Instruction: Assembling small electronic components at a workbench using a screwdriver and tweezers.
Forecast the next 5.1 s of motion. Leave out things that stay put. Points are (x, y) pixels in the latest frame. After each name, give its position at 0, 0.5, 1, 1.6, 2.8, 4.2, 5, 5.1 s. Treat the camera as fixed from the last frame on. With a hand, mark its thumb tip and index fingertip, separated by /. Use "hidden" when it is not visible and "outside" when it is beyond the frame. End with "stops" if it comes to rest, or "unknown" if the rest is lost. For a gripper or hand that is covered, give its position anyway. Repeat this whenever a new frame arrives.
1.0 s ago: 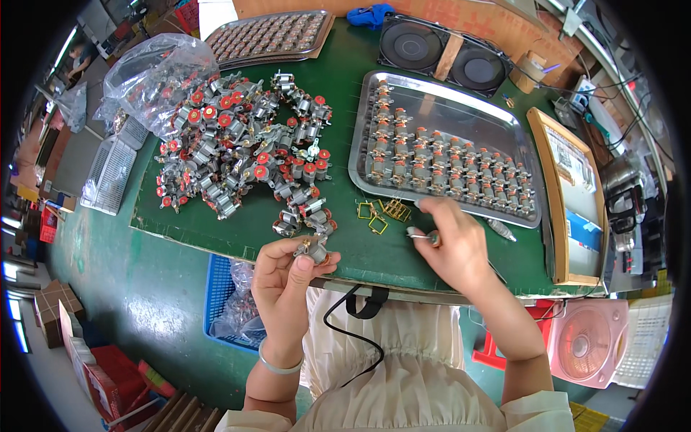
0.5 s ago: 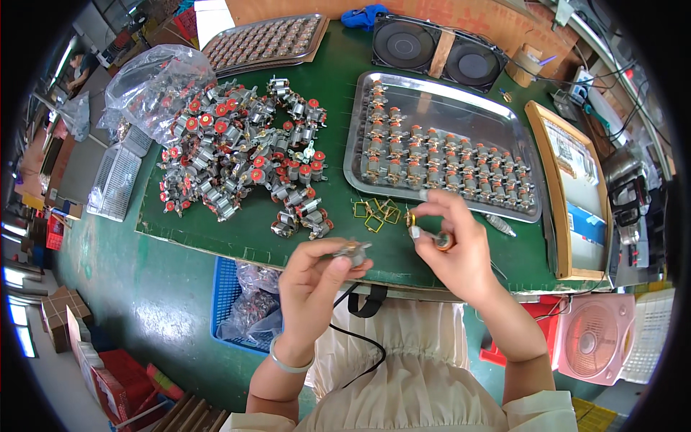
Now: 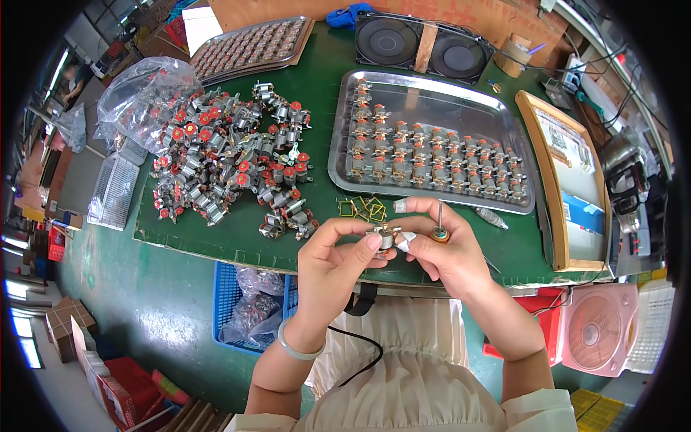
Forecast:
small silver metal coil component: (383, 238) (386, 236) (382, 224) (393, 188) (363, 203) (372, 211) (410, 227) (416, 230)
orange-handled screwdriver: (439, 232) (438, 234) (430, 258) (440, 242) (419, 243) (428, 251) (477, 235) (476, 232)
small brass frame clip: (390, 231) (389, 228) (381, 220) (387, 184) (373, 210) (383, 215) hidden hidden
left hand: (376, 241)/(373, 227) (375, 235)/(374, 224) (377, 235)/(366, 216) (384, 200)/(380, 171) (355, 214)/(347, 186) (364, 224)/(352, 193) (400, 237)/(398, 207) (407, 242)/(407, 213)
right hand: (405, 238)/(404, 206) (402, 236)/(403, 210) (421, 271)/(434, 234) (437, 253)/(444, 227) (419, 257)/(422, 229) (440, 251)/(433, 236) (473, 233)/(477, 211) (470, 232)/(475, 204)

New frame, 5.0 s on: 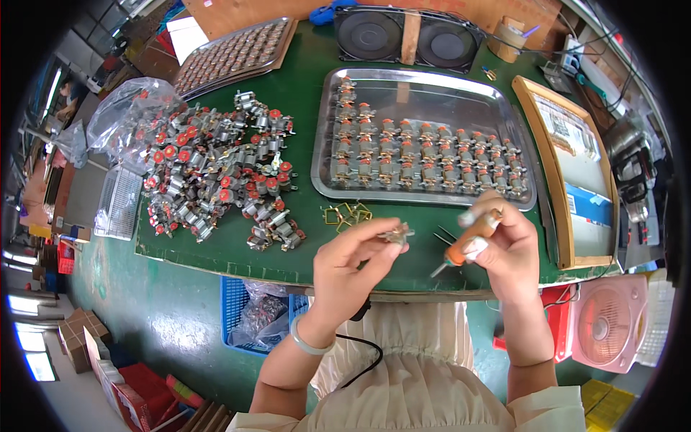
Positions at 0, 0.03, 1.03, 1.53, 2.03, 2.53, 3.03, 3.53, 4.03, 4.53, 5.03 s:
small silver metal coil component: (396, 234) (403, 237) (410, 243) (410, 243) (410, 243) (409, 243) (407, 240) (423, 254) (423, 247) (414, 234) (415, 237)
orange-handled screwdriver: (468, 242) (466, 240) (440, 203) (437, 201) (434, 202) (439, 203) (487, 233) (484, 246) (468, 274) (451, 263) (459, 246)
small brass frame clip: hidden hidden hidden hidden hidden hidden hidden (423, 247) (420, 240) (410, 231) (411, 232)
left hand: (386, 246)/(382, 214) (394, 250)/(393, 219) (406, 253)/(409, 231) (407, 253)/(409, 230) unknown
right hand: (463, 240)/(467, 215) (459, 240)/(464, 208) (429, 204)/(441, 165) (438, 193)/(435, 147) (440, 204)/(435, 157) (429, 201)/(446, 191) (460, 235)/(466, 225) (454, 241)/(444, 231) (434, 274)/(442, 248) (416, 259)/(423, 237) (434, 260)/(431, 241)

